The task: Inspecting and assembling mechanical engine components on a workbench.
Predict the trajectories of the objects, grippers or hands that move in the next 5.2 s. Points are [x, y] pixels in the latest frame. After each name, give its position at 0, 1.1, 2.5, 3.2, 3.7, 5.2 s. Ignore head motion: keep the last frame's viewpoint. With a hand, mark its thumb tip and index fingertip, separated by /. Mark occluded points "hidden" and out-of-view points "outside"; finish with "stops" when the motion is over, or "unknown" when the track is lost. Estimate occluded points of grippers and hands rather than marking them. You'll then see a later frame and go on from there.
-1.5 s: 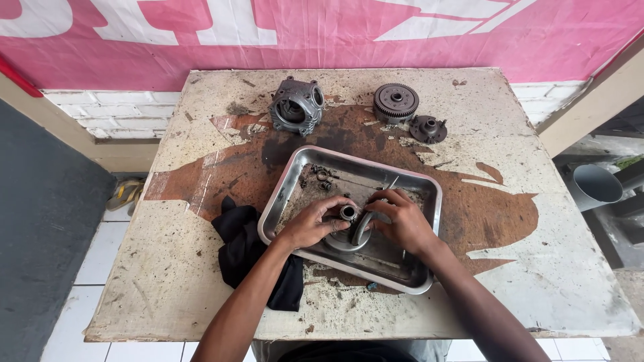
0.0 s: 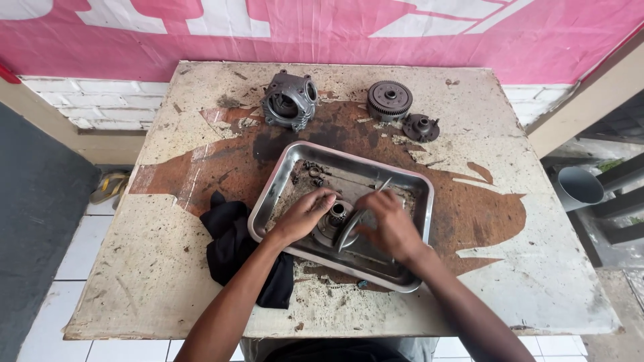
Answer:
left hand: [330, 198]/[339, 196] [332, 202]/[337, 200] [335, 200]/[331, 202] [329, 197]/[330, 205] [326, 194]/[325, 206] [313, 190]/[323, 178]
right hand: [356, 228]/[357, 209] [349, 236]/[349, 224] [352, 233]/[351, 216] [351, 233]/[349, 217] [354, 231]/[353, 214] [356, 226]/[354, 210]

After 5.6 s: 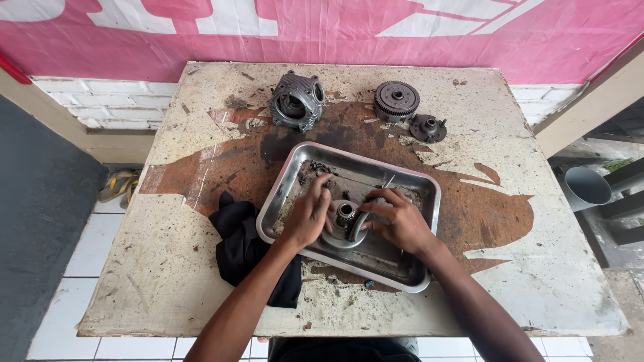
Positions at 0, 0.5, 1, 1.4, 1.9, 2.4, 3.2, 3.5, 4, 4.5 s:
dark metal ring-shaped disc: [360, 220] [359, 223] [355, 231] [357, 229] [362, 218] [350, 236] [354, 233] [347, 235] [359, 218] [345, 244]
left hand: [326, 191]/[331, 177] [340, 198]/[337, 212] [339, 197]/[335, 214] [339, 199]/[330, 220] [342, 199]/[332, 223] [343, 201]/[333, 217] [342, 198]/[324, 217] [339, 196]/[322, 217] [339, 196]/[323, 218] [341, 198]/[330, 217]
right hand: [361, 226]/[359, 210] [359, 224]/[358, 210] [356, 232]/[353, 214] [358, 231]/[356, 213] [362, 224]/[364, 206] [355, 233]/[354, 219] [355, 232]/[355, 216] [352, 236]/[351, 219] [358, 225]/[359, 208] [350, 242]/[350, 224]

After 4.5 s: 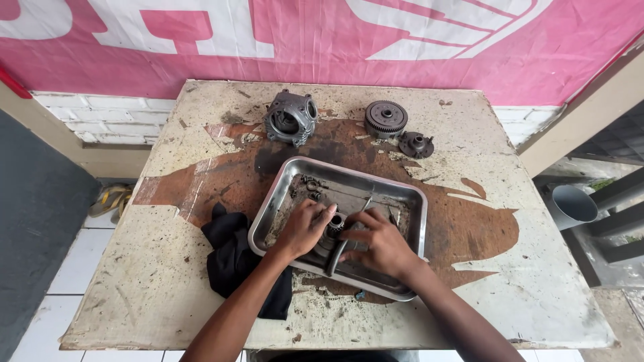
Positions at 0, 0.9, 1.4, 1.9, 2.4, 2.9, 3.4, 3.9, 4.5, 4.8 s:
dark metal ring-shaped disc: [337, 253] [353, 225] [342, 246] [352, 230] [346, 238] [351, 228] [341, 237] [337, 245] [343, 240] [342, 238]
right hand: [342, 252]/[342, 234] [354, 232]/[355, 215] [346, 247]/[347, 227] [352, 237]/[355, 217] [349, 242]/[351, 220] [348, 237]/[353, 217] [343, 242]/[349, 222] [340, 248]/[345, 227] [345, 245]/[348, 224] [344, 244]/[348, 223]

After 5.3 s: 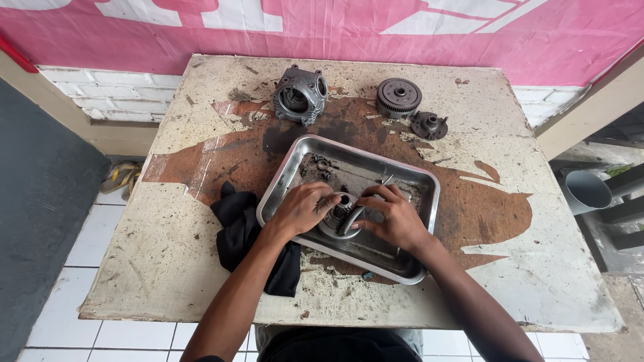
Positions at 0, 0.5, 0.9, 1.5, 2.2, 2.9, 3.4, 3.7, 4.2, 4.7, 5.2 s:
left hand: [338, 194]/[329, 206] [337, 198]/[331, 203] [337, 198]/[335, 203] [333, 197]/[333, 203] [323, 207]/[333, 197] [321, 210]/[333, 199] [320, 217]/[333, 199] [321, 219]/[333, 201] [323, 219]/[333, 202] [329, 199]/[333, 202] [340, 197]/[334, 202]

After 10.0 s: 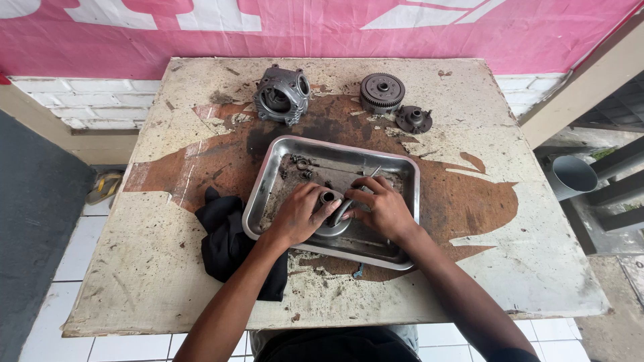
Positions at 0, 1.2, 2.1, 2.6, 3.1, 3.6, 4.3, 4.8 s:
right hand: [343, 215]/[344, 195] [339, 224]/[340, 200] [333, 224]/[343, 197] [329, 230]/[339, 201] [340, 217]/[350, 193] [335, 226]/[343, 200] [331, 229]/[339, 202] [335, 221]/[345, 197]

